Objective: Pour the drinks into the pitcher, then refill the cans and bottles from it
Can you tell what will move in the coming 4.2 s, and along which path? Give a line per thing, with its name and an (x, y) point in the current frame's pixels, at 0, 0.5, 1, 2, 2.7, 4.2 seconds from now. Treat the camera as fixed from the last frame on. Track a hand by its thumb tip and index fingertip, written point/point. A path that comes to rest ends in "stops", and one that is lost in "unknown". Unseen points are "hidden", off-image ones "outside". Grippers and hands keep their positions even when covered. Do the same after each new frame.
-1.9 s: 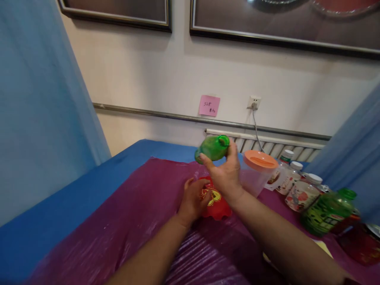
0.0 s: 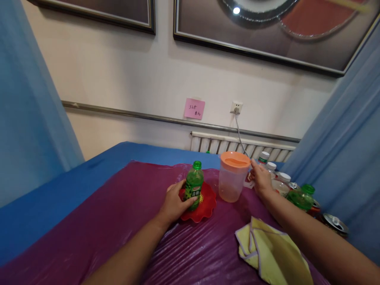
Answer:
clear plastic pitcher: (232, 179) (238, 160) (233, 157) stops
orange pitcher lid: (235, 161) (228, 146) (216, 150) (213, 153) stops
left hand: (194, 198)/(188, 181) (196, 202)/(192, 183) (196, 202)/(193, 183) stops

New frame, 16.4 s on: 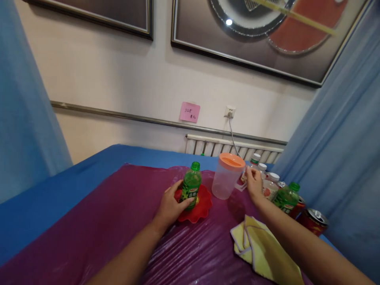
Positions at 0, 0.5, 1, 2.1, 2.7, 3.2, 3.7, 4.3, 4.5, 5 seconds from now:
green plastic bottle: (191, 186) (195, 191) (301, 201) (300, 221) (302, 224) stops
left hand: (191, 198)/(185, 181) (196, 201)/(192, 182) (195, 193)/(191, 180) (187, 195)/(189, 183) (174, 175)/(146, 148) (168, 159)/(140, 136) (167, 163)/(139, 142) (168, 165)/(142, 144) (168, 166)/(146, 148) (155, 175)/(146, 169)
right hand: (249, 167)/(245, 170) (193, 203)/(200, 177) (292, 203)/(308, 199) (302, 227)/(311, 225) (257, 193)/(324, 176) (229, 169)/(263, 152) (223, 171)/(246, 150) (217, 174)/(235, 151) (189, 195)/(187, 173) outside/(143, 259)

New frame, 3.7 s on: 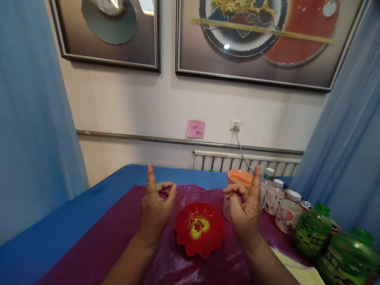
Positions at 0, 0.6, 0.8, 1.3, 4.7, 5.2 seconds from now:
clear plastic pitcher: (236, 197) (236, 197) (236, 197) (236, 197) (252, 190) (267, 204)
orange pitcher lid: (240, 177) (240, 177) (240, 177) (240, 177) (253, 170) (269, 182)
left hand: (175, 185)/(148, 165) (176, 187)/(151, 167) (176, 187)/(155, 170) (165, 196)/(157, 190) outside/(187, 277) (177, 220)/(178, 210)
right hand: (233, 193)/(258, 169) (227, 197)/(245, 170) (198, 222)/(196, 196) outside (266, 180)/(265, 192) (291, 194)/(291, 210)

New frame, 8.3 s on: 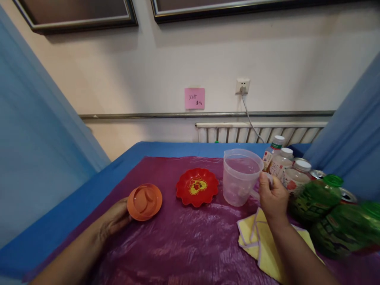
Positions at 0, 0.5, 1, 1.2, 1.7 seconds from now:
orange pitcher lid: (145, 202) (153, 204) (158, 205) stops
red scalloped plate: (197, 187) (197, 187) (198, 185) (198, 184) (190, 169)
left hand: (149, 193)/(154, 202) (144, 200)/(143, 199) unknown

